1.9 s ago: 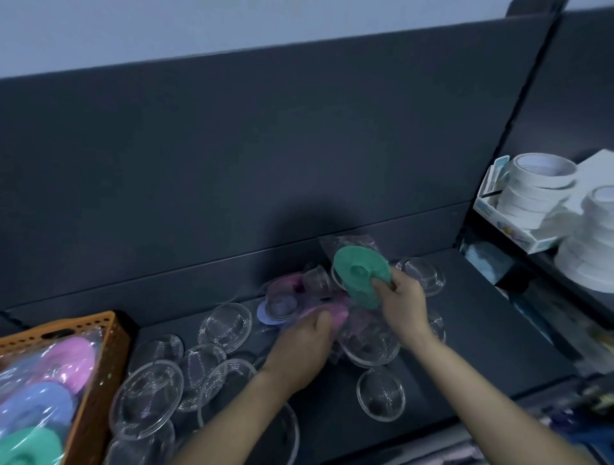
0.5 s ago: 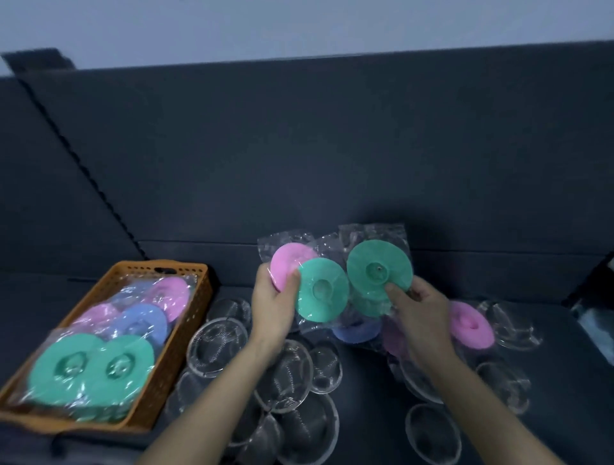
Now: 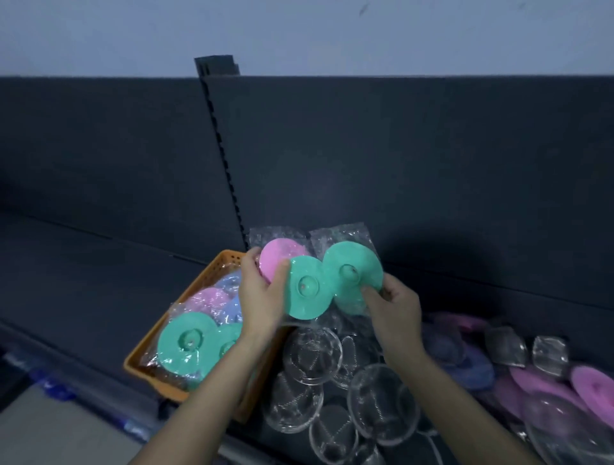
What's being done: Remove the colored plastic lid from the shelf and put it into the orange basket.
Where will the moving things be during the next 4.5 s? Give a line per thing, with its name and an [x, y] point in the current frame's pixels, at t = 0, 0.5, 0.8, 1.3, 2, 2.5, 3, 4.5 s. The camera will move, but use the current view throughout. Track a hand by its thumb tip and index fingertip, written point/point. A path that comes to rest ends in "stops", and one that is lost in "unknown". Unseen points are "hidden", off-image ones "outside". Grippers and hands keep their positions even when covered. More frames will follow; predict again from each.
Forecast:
wrapped green lids: [351, 272] [268, 265] [266, 283] [268, 279] [262, 288] stops
wrapped pink and green lids: [297, 277] [239, 286] [236, 287] [226, 284] [229, 290] stops
large mesh sink strainer: [568, 428] [568, 428] [568, 428] [568, 428] [565, 441] outside outside outside
pair of wrapped pink lids: [532, 391] [532, 391] [532, 391] [532, 391] [532, 391] [532, 391] [542, 391] [439, 311]
wrapped pink lid: [595, 391] [595, 391] [595, 391] [595, 391] [595, 391] [595, 391] [595, 391] [604, 369]
left hand: [283, 259]/[263, 246] [227, 272]/[203, 249] [233, 283]/[229, 271] [256, 320]/[281, 294] [493, 427]/[490, 398] [551, 449]/[566, 401] [528, 429]/[569, 399] [442, 315]/[446, 307]
right hand: [363, 286]/[355, 277] [283, 269]/[274, 250] [277, 299]/[267, 267] [339, 335]/[333, 299] [561, 456]/[565, 417] outside outside outside

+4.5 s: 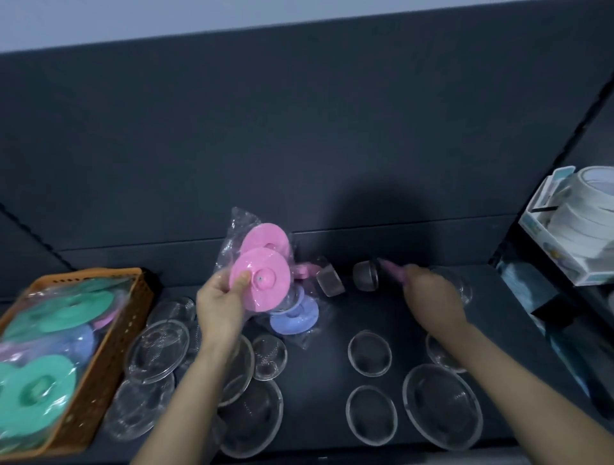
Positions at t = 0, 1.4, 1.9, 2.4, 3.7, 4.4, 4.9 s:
orange plastic basket: [62, 362] [62, 362] [62, 362] [62, 362] [62, 362] [62, 362] [45, 369]
pair of wrapped pink lids: [261, 268] [203, 285] [192, 291] [207, 288] outside outside outside
wrapped pink lid: [393, 270] [319, 290] [307, 287] [325, 253] [79, 286] outside outside
wrapped pink lid: [305, 270] hidden hidden [290, 259] hidden hidden hidden
wrapped blue lid: [295, 314] [288, 279] [278, 280] [306, 222] [50, 253] outside outside
left hand: [247, 272]/[248, 264] [194, 286]/[196, 281] [185, 294]/[186, 284] [199, 288]/[201, 280] outside outside outside
right hand: [406, 275]/[404, 270] [332, 271]/[322, 274] [309, 272]/[307, 266] [338, 246]/[334, 244] [101, 255]/[84, 264] outside/[11, 370] [11, 338]/[81, 299]

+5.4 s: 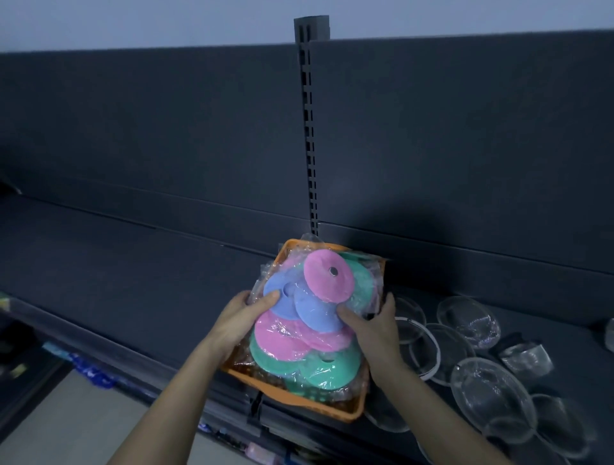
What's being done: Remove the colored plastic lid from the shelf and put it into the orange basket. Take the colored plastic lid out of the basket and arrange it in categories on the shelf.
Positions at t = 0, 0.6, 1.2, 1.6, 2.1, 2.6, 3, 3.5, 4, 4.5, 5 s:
orange plastic basket: [309, 328] [282, 321] [143, 337] [24, 346] outside outside outside outside [21, 232] stops
wrapped pink lid: [328, 275] [328, 275] [328, 275] [328, 275] [328, 275] [328, 275] [328, 275] [328, 275] [328, 275] outside outside
wrapped blue lid: [283, 292] [283, 292] [283, 292] [283, 292] [283, 292] [283, 292] [283, 292] [283, 292] [283, 292] [9, 209] [4, 217]
wrapped blue lid: [319, 309] [319, 309] [319, 309] [319, 309] [319, 309] [319, 309] [319, 309] [319, 309] [319, 309] [10, 217] hidden
left hand: [285, 295]/[269, 298] [250, 294]/[228, 298] [83, 313]/[81, 319] outside outside outside outside outside outside [4, 207]/[7, 202] [6, 201]/[12, 193]
right hand: [337, 307]/[383, 285] [307, 295]/[324, 261] [161, 306]/[183, 273] [38, 313]/[58, 284] outside outside outside/[7, 201] outside/[22, 210] [28, 217]/[53, 215] outside/[29, 190] [3, 212]/[20, 191]

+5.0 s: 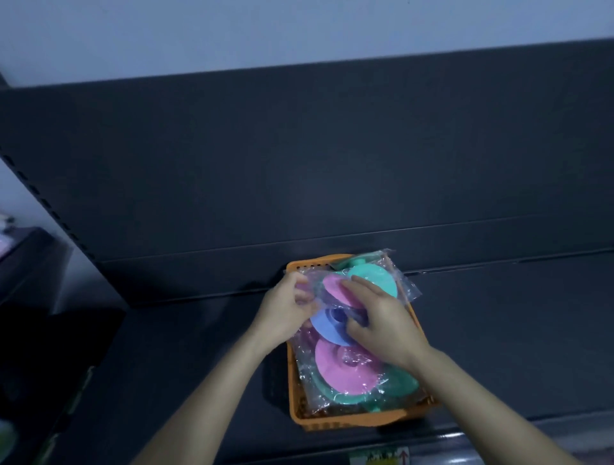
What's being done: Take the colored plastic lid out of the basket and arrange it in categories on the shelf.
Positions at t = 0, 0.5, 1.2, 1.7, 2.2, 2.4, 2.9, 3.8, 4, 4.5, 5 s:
wrapped pink lid: [342, 290] [302, 270] [264, 300] [254, 293] [231, 351] [233, 349] [242, 337] [265, 312] stops
wrapped blue lid: [332, 324] [248, 295] [173, 345] [146, 336] [140, 340] [147, 337] [180, 330] [171, 341] [173, 342] [174, 334] [156, 318]
wrapped blue lid: hidden hidden [261, 333] [251, 318] [238, 359] [233, 378] [233, 378] [229, 373] [221, 380] [169, 379] [145, 356]
left hand: [318, 299]/[312, 285] [241, 281]/[247, 267] [174, 348]/[176, 340] [146, 321]/[142, 335] [135, 344]/[135, 339] [146, 343]/[140, 329] [174, 338]/[173, 323] [154, 353]/[157, 337] [152, 356]/[157, 341] [157, 351]/[152, 346] [120, 336]/[124, 321]
right hand: [349, 315]/[341, 275] [298, 295]/[284, 263] [239, 315]/[225, 293] [236, 308]/[229, 292] [196, 374]/[213, 338] [214, 354]/[223, 331] [239, 355]/[250, 322] [218, 365]/[234, 343] [211, 398]/[220, 350] [169, 394]/[168, 347] [153, 364]/[159, 325]

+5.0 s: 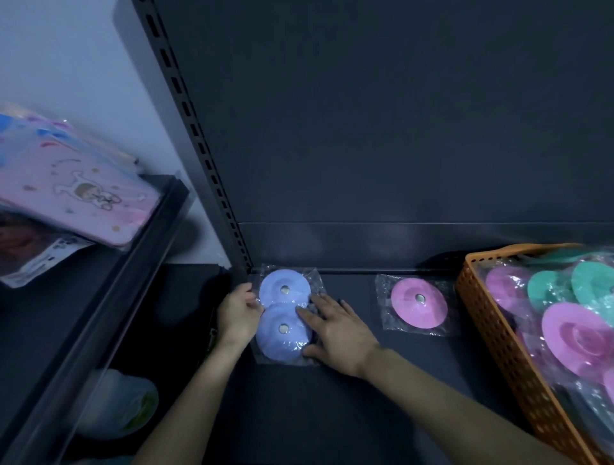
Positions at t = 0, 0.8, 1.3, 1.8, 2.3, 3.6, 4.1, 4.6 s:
pair of wrapped pink lids: outside outside outside outside outside [452, 351] [508, 344] [509, 360]
wrapped pink lid: [578, 337] [578, 337] [578, 337] [586, 344] [602, 340] [377, 344] [408, 339] [427, 337]
left hand: [255, 307]/[252, 288] [408, 310]/[402, 278] [594, 372]/outside [565, 380]/[603, 325] [579, 332]/[567, 336] [368, 329]/[364, 327] [394, 328]/[392, 323] [407, 306]/[412, 314]
right hand: [301, 346]/[297, 300] [473, 319]/[470, 296] [613, 422]/outside outside outside [463, 345]/[459, 336] [522, 337]/[525, 327] [531, 351]/[525, 342]

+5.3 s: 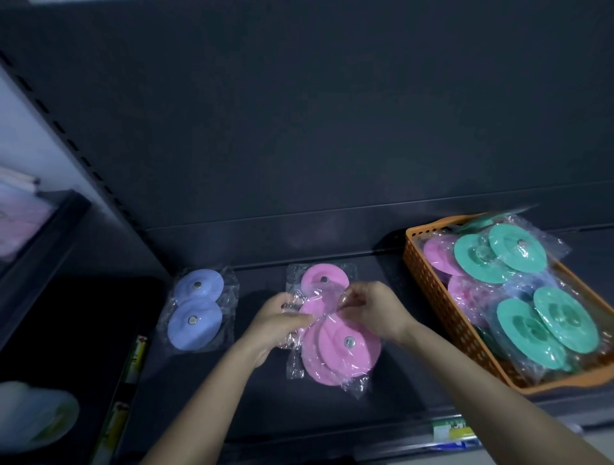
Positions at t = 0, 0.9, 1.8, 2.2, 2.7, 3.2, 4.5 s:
pair of wrapped pink lids: [341, 349] [329, 360] [323, 368] [326, 370] [314, 359] [303, 354] [305, 359]
wrapped pink lid: [317, 312] [323, 309] [322, 309] [322, 308] [309, 302] [300, 300] [315, 306]
left hand: [316, 315]/[306, 305] [320, 331]/[304, 322] [314, 331]/[286, 296] [308, 342]/[280, 295] [291, 338]/[262, 293] [285, 330]/[257, 295] [323, 312]/[322, 279]
right hand: [343, 315]/[343, 310] [356, 337]/[355, 340] [355, 345]/[361, 321] [356, 327]/[356, 313] [340, 298]/[327, 295] [328, 291]/[323, 293] [407, 315]/[414, 289]

